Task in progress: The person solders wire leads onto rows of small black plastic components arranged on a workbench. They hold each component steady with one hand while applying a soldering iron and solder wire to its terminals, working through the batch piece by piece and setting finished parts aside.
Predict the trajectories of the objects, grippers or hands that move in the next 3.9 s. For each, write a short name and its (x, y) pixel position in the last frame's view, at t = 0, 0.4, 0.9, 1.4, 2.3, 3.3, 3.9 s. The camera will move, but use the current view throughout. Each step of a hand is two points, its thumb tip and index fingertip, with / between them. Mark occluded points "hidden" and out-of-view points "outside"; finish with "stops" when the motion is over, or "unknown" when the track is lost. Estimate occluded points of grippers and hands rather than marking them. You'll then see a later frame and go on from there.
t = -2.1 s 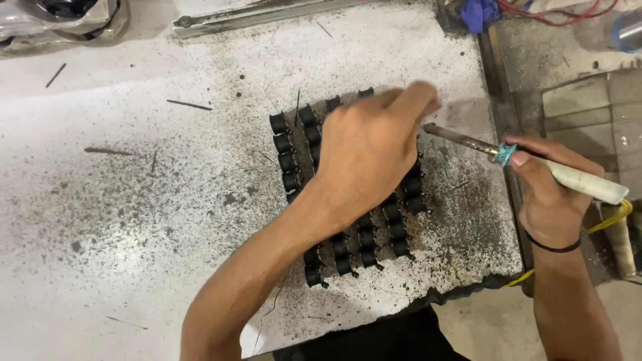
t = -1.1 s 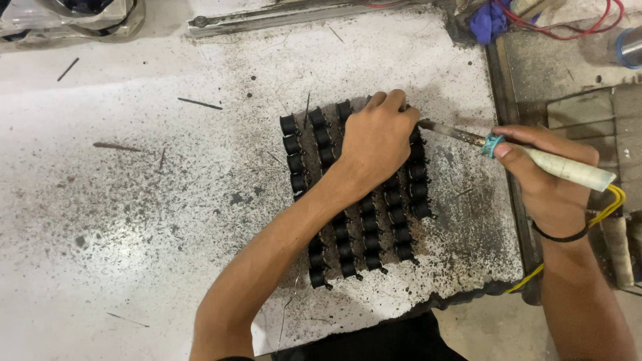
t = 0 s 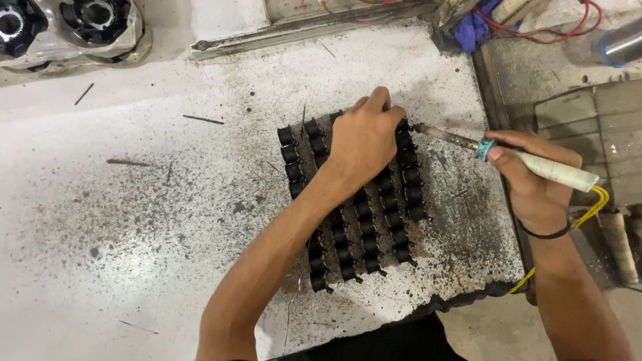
soldering iron with white handle and teal collar: (504, 154) (499, 153) (478, 144) (458, 141) (476, 163) (481, 187) (474, 186)
thin solder wire: (291, 300) (290, 303) (282, 303) (279, 306) (283, 312) (283, 320) (286, 314)
left hand: (384, 126)/(397, 119) (392, 130)/(401, 124) (354, 116)/(362, 110) (356, 128)/(363, 123) (359, 145)/(368, 139) (360, 159)/(370, 147) (374, 168)/(382, 156)
right hand: (492, 150)/(493, 140) (487, 152)/(488, 138) (470, 141)/(469, 131) (447, 135)/(446, 126) (466, 159)/(467, 148) (469, 179)/(468, 167) (458, 178)/(461, 164)

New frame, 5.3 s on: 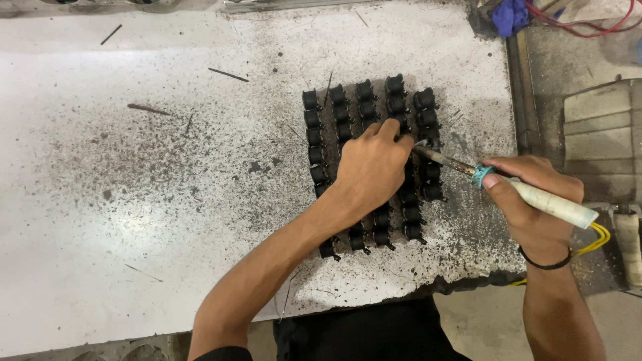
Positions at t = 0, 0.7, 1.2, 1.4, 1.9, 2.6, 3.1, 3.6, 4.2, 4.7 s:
soldering iron with white handle and teal collar: (502, 183) (511, 200) (505, 210) (500, 208) (513, 233) (503, 224) (511, 252) (511, 249) (504, 251) (521, 274)
thin solder wire: (290, 281) (290, 287) (291, 289) (290, 291) (289, 306) hidden hidden hidden hidden hidden
left hand: (393, 159)/(401, 147) (387, 153)/(393, 140) (400, 172)/(405, 167) (402, 175)/(407, 166) (394, 187)/(407, 177) (399, 191)/(406, 180) (397, 206)/(407, 197) (400, 211)/(408, 203) (408, 214)/(412, 203) (395, 228)/(409, 212)
right hand: (487, 175)/(492, 163) (501, 191)/(501, 178) (489, 200)/(493, 187) (480, 198)/(486, 186) (502, 228)/(503, 214) (484, 215)/(492, 201) (502, 247)/(502, 231) (499, 242)/(503, 226) (479, 239)/(488, 223) (512, 269)/(513, 253)

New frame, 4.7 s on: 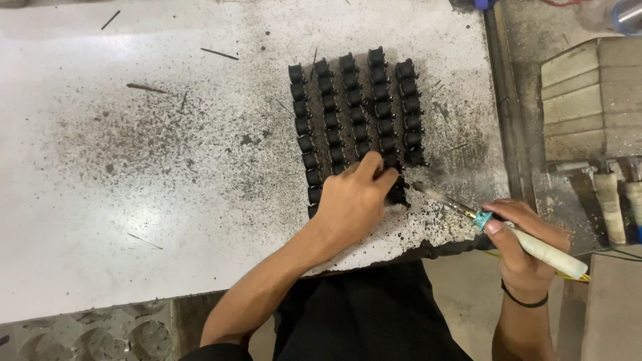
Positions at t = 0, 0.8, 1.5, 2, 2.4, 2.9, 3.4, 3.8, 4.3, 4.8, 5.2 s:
soldering iron with white handle and teal collar: (499, 228) (485, 226) (495, 254) (489, 230) (487, 227) (500, 255) (499, 249) (496, 250) (493, 250) (467, 256) (461, 255)
thin solder wire: hidden hidden (273, 274) (292, 260) (293, 259) (293, 266) (298, 260) (302, 258) (298, 260) (278, 265) (282, 262)
left hand: (379, 189)/(391, 173) (389, 200)/(398, 188) (374, 216)/(390, 197) (387, 203)/(393, 187) (387, 202)/(394, 187) (380, 221)/(392, 203) (388, 218)/(394, 207) (390, 218)/(397, 207) (391, 215)/(400, 201) (357, 221)/(366, 202) (364, 228)/(368, 212)
right hand: (490, 223)/(491, 209) (463, 214)/(471, 198) (486, 246)/(489, 234) (476, 222)/(483, 209) (474, 218)/(480, 206) (492, 247)/(494, 235) (488, 241)/(492, 228) (486, 241)/(489, 228) (483, 241)/(489, 227) (460, 251)/(462, 235) (448, 246)/(455, 233)

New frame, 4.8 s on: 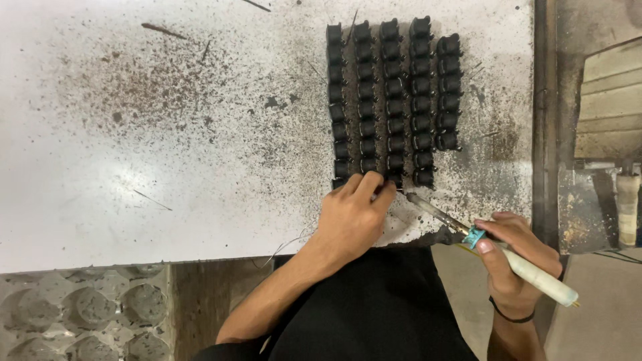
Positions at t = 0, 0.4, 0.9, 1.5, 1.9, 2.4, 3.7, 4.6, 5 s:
soldering iron with white handle and teal collar: (488, 247) (486, 245) (478, 247) (495, 224) (488, 223) (498, 218) (492, 190) (495, 173) (492, 168)
thin solder wire: (292, 241) (296, 238) (298, 237) (294, 232) (302, 229) (302, 241) hidden (337, 231) (336, 235)
left hand: (378, 202)/(391, 183) (385, 210)/(392, 194) (392, 204)/(399, 192) (389, 183)/(397, 161) (388, 192)/(398, 174) (389, 188)/(399, 169) (398, 176)/(404, 152) (391, 148)/(400, 137) (395, 153)/(403, 135)
right hand: (483, 241)/(484, 225) (475, 234)/(481, 222) (462, 230)/(469, 219) (490, 219)/(491, 204) (477, 209)/(482, 198) (485, 205)/(488, 195) (478, 177)/(485, 169) (482, 162)/(487, 152) (474, 154)/(481, 146)

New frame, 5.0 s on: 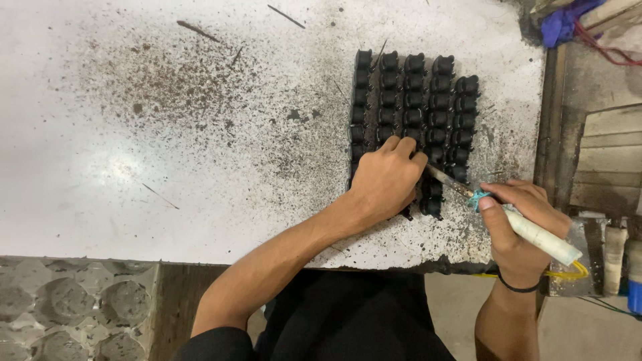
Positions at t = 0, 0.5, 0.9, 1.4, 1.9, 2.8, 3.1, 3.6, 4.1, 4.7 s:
soldering iron with white handle and teal collar: (498, 211) (508, 200) (500, 191) (497, 188) (499, 187) (505, 179) (504, 190) (500, 186) (509, 172) (504, 154)
left hand: (403, 181)/(413, 166) (406, 154)/(424, 142) (395, 153)/(406, 143) (401, 156)/(411, 144) (401, 156)/(410, 145) (400, 132)/(415, 122) (396, 151)/(406, 143) (400, 154)/(410, 144) (397, 131)/(413, 114) (405, 136)/(413, 125)
right hand: (482, 195)/(489, 188) (509, 193)/(505, 181) (498, 187)/(494, 174) (484, 178)/(490, 168) (486, 175)/(492, 168) (501, 174)/(500, 161) (494, 185)/(497, 171) (487, 174)/(493, 166) (508, 168)/(507, 155) (496, 147)/(496, 133)

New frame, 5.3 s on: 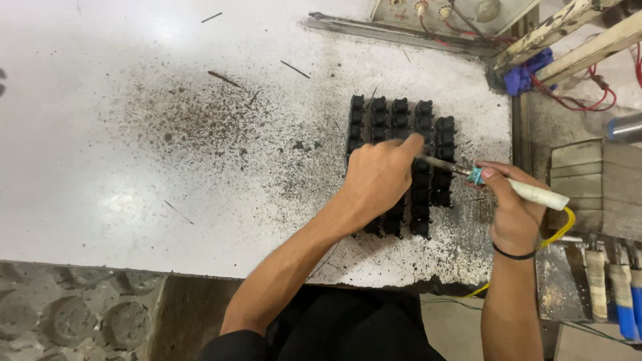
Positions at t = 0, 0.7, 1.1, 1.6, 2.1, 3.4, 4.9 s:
soldering iron with white handle and teal collar: (490, 179) (479, 169) (478, 162) (476, 160) (487, 160) (473, 143) (475, 129)
thin solder wire: (324, 263) (333, 270) (333, 269) (324, 259) (303, 256) (306, 262) (305, 264)
left hand: (402, 161)/(412, 146) (394, 152)/(401, 141) (396, 154)/(404, 143) (400, 146)/(407, 126) (389, 124)/(400, 114) (396, 131)/(404, 122) (398, 122)/(402, 115)
right hand: (486, 170)/(484, 160) (476, 166)/(474, 153) (469, 156)/(469, 146) (467, 153)/(468, 144) (482, 154)/(481, 143) (463, 139)/(464, 129) (466, 123)/(467, 114)

